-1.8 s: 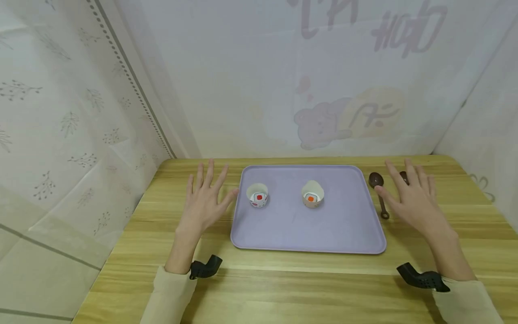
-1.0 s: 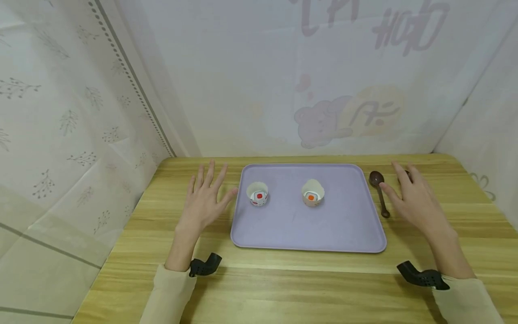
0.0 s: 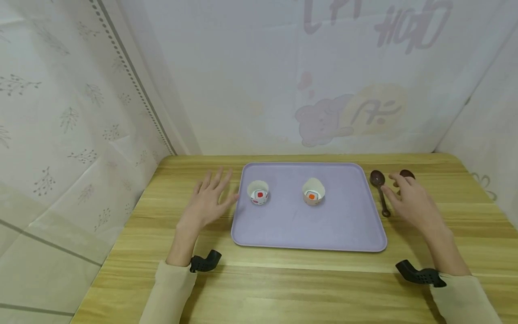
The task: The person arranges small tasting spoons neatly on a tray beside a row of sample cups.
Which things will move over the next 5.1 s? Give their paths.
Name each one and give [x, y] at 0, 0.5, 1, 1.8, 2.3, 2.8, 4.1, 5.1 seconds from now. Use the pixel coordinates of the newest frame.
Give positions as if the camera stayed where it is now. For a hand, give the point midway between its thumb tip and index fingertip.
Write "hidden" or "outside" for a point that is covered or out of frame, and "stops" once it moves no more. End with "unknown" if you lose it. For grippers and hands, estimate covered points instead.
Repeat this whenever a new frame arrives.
left hand: [227, 184] [229, 186] [232, 190] [232, 196] stops
right hand: [382, 181] [379, 186] [377, 191] [378, 195] stops

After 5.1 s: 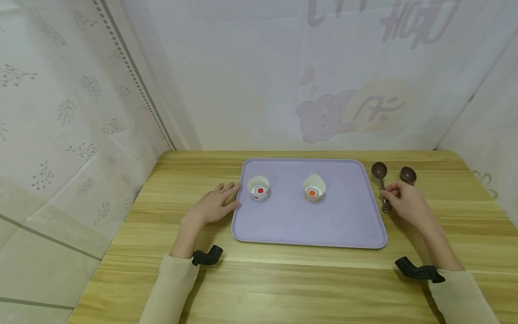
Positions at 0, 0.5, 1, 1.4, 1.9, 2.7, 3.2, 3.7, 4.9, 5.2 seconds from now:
dark brown plastic spoon: [382, 184] [384, 181] [383, 179] [381, 177] [376, 176] [376, 173] [370, 170] [366, 168] [355, 165] [351, 165]
right hand: [380, 193] [381, 191] [380, 188] [379, 186] [374, 186] [372, 183] [366, 180] [363, 177] [351, 175] [348, 174]

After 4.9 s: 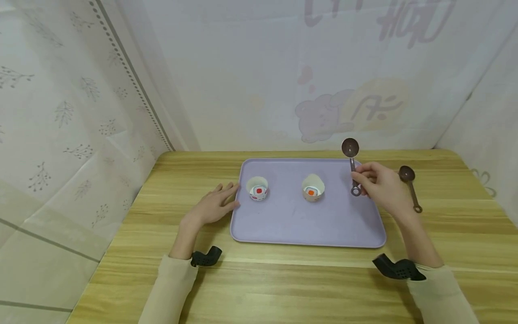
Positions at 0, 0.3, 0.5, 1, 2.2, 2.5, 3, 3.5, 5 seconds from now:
dark brown plastic spoon: [353, 165] [349, 164] [346, 163] [342, 163] [326, 165] [322, 166] [314, 166] [308, 168] [296, 167]
right hand: [349, 175] [346, 174] [343, 173] [337, 173] [322, 176] [317, 176] [310, 178] [304, 178] [291, 178]

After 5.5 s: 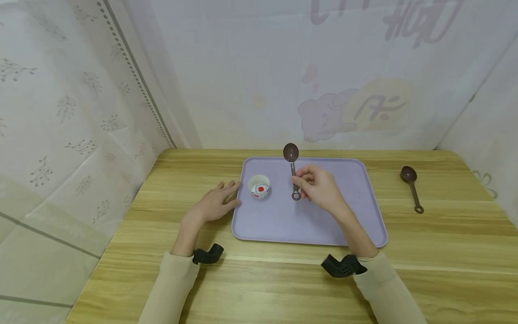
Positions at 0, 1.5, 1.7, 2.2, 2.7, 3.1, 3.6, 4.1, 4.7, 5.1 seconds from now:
dark brown plastic spoon: [293, 169] [280, 174] [279, 174] [276, 174] [275, 176] [276, 177] [277, 178] [277, 179] stops
right hand: [288, 180] [275, 183] [273, 184] [271, 183] [269, 185] [269, 186] [270, 187] [271, 188] stops

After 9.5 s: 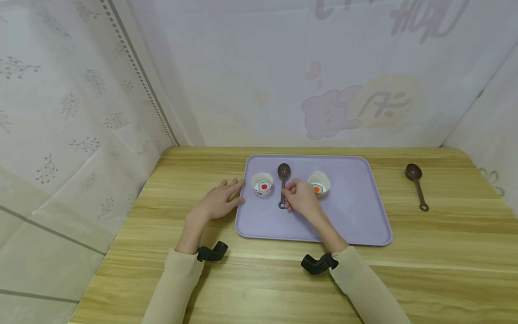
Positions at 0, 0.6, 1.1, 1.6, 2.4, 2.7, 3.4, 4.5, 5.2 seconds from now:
right hand: [277, 192] [278, 190] [279, 187] [279, 183] [280, 181] [280, 181] [287, 178] [304, 173] [315, 170]

